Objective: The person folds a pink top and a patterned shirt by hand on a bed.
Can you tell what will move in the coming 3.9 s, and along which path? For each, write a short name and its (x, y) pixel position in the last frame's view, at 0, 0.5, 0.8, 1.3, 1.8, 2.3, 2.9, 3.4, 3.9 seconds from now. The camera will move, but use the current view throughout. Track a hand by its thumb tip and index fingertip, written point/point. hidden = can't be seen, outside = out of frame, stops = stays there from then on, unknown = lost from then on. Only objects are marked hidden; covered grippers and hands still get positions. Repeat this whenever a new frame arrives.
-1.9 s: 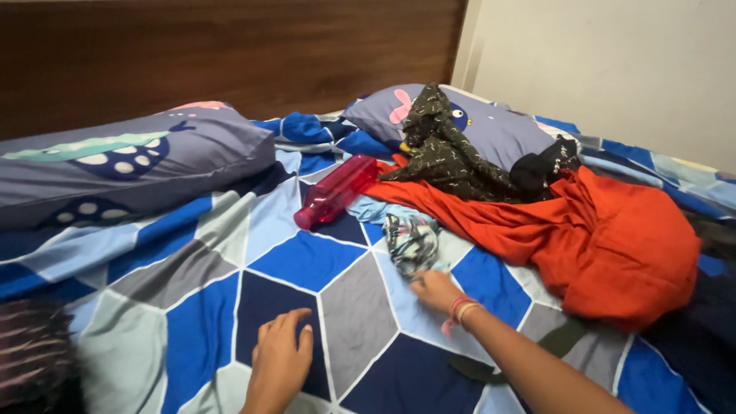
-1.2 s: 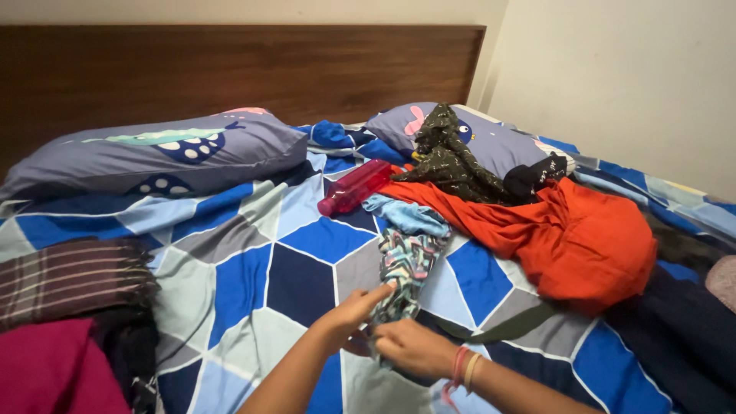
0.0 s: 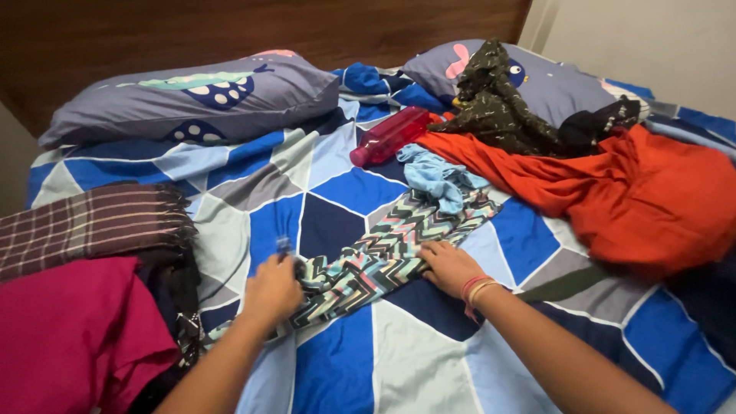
zigzag patterned shirt: (370, 262) (382, 249) (386, 253) (361, 277) (353, 266) (357, 260) (376, 201) (372, 107) (392, 253)
left hand: (295, 280)/(293, 260) (368, 281)/(373, 259) (356, 274)/(361, 260) (270, 292)/(280, 278) (222, 276)/(219, 267) (249, 257)/(229, 247) (260, 166)/(258, 153) (220, 103)/(214, 77) (258, 351)/(269, 328)
right hand: (426, 272)/(418, 252) (384, 284)/(383, 266) (440, 266)/(430, 250) (537, 237)/(532, 233) (532, 241)/(509, 218) (537, 189)/(515, 184) (560, 130)/(545, 123) (613, 66)/(598, 59) (544, 287)/(531, 286)

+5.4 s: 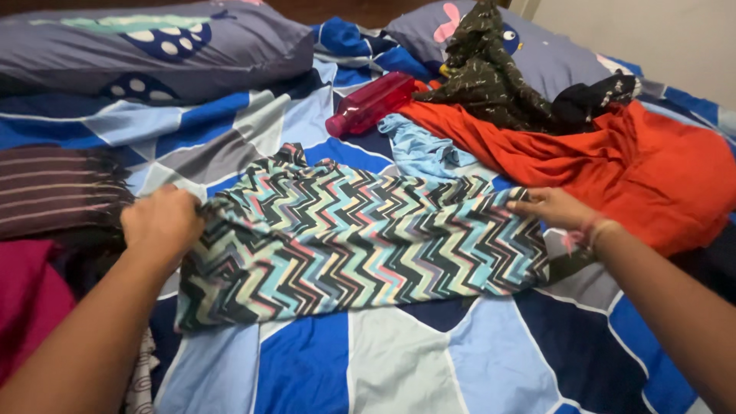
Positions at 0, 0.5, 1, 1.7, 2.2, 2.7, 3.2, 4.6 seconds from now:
zigzag patterned shirt: (362, 247) (363, 203) (352, 204) (373, 255) (391, 261) (388, 309) (377, 300) (359, 255)
left hand: (206, 219)/(200, 213) (258, 160)/(236, 147) (234, 267)/(254, 224) (200, 317)/(236, 304) (171, 303)/(167, 286) (120, 287)/(139, 272) (209, 234)/(191, 219) (295, 340)/(285, 310)
right hand: (511, 204)/(505, 209) (489, 164)/(483, 164) (480, 253)/(458, 222) (540, 299)/(527, 266) (639, 224)/(624, 218) (708, 161)/(704, 150) (546, 202)/(542, 208) (520, 240)/(520, 233)

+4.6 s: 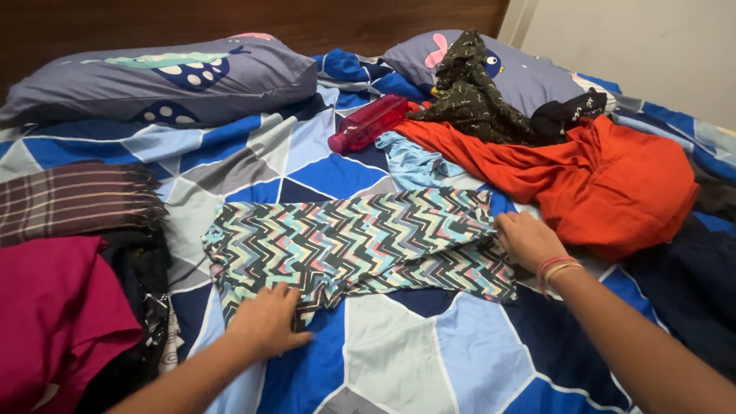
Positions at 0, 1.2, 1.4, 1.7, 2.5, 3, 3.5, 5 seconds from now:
left hand: (301, 320)/(292, 295) (251, 316)/(250, 310) (247, 300)/(247, 299) (249, 277)/(246, 280) (253, 288)/(253, 280) (237, 325)/(242, 307) (260, 231)/(263, 240) (246, 243)/(238, 248)
right hand: (500, 232)/(500, 226) (497, 289)/(492, 285) (499, 298)/(497, 288) (506, 298)/(496, 291) (336, 323)/(316, 323) (321, 309)/(318, 297) (337, 267)/(334, 269) (337, 255)/(352, 261)

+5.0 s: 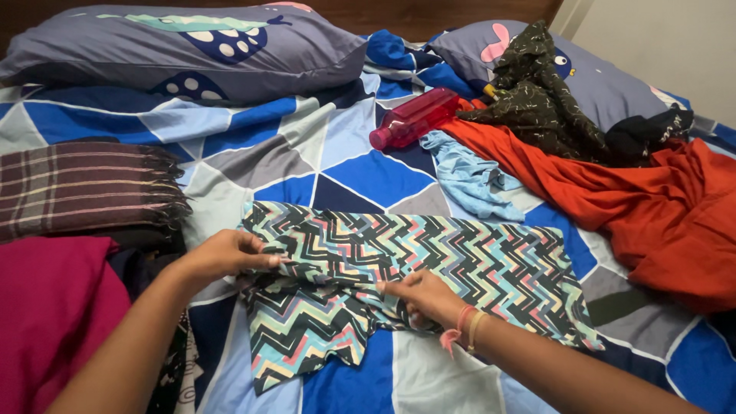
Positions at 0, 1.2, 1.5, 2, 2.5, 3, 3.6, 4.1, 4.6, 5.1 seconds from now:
left hand: (275, 262)/(264, 265) (315, 295)/(315, 251) (290, 285)/(297, 261) (253, 328)/(279, 314) (280, 312)/(288, 305) (287, 247)/(288, 251) (307, 233)/(313, 228) (307, 245)/(304, 219) (298, 270)/(298, 236) (373, 319)/(402, 305)
right hand: (384, 289)/(399, 296) (377, 319)/(370, 276) (380, 335)/(370, 303) (372, 331)/(366, 324) (381, 293)/(373, 297) (382, 275)/(379, 285) (381, 274)/(384, 281) (355, 307)/(358, 263) (393, 339)/(395, 283) (555, 367)/(539, 330)

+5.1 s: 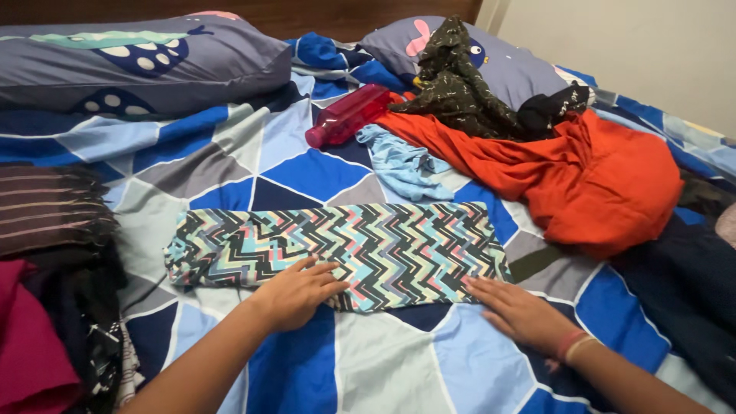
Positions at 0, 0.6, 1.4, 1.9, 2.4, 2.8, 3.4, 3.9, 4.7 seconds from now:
zigzag patterned shirt: (343, 253) (341, 246) (335, 243) (338, 242) (342, 242) (341, 241) (345, 244) (340, 244) (403, 235)
left hand: (316, 299)/(343, 282) (322, 285)/(317, 274) (341, 275)/(330, 271) (335, 262)/(324, 259) (334, 263)/(319, 255) (329, 263)/(305, 248) (187, 261)/(164, 278) (218, 246)/(188, 244) (370, 244)/(358, 206)
right hand: (483, 317)/(467, 287) (500, 273)/(492, 261) (479, 264)/(476, 259) (476, 254)/(481, 251) (400, 294)/(396, 260) (475, 278)/(476, 247) (484, 257)/(497, 232) (453, 235)/(467, 210) (407, 203)/(402, 192)

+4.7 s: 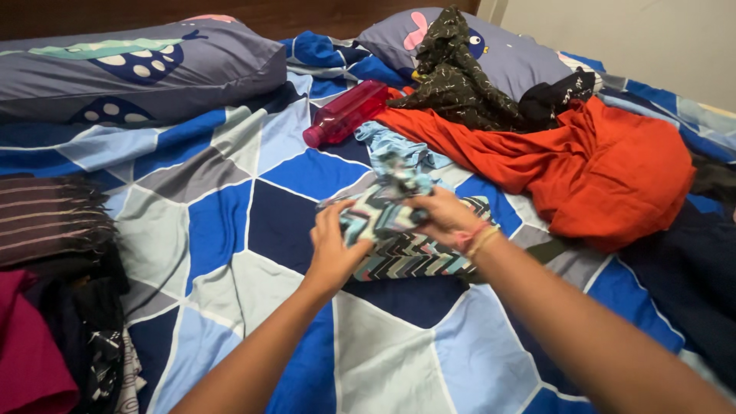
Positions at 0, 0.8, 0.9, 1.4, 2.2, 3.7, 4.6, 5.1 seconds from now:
zigzag patterned shirt: (403, 233) (429, 234) (430, 234) (399, 253) (389, 278) (380, 274) (385, 280) (406, 273)
left hand: (367, 244)/(354, 205) (382, 269)/(372, 235) (379, 267)/(372, 232) (326, 282)/(337, 248) (335, 282)/(324, 252) (357, 296)/(328, 260) (321, 298)/(303, 255) (370, 248)/(357, 206)
right hand: (406, 200)/(400, 189) (486, 228)/(508, 224) (484, 231)/(504, 231) (454, 258)/(450, 265) (344, 272)/(350, 245) (385, 274)/(393, 241) (396, 315)/(400, 272) (406, 264)/(395, 267)

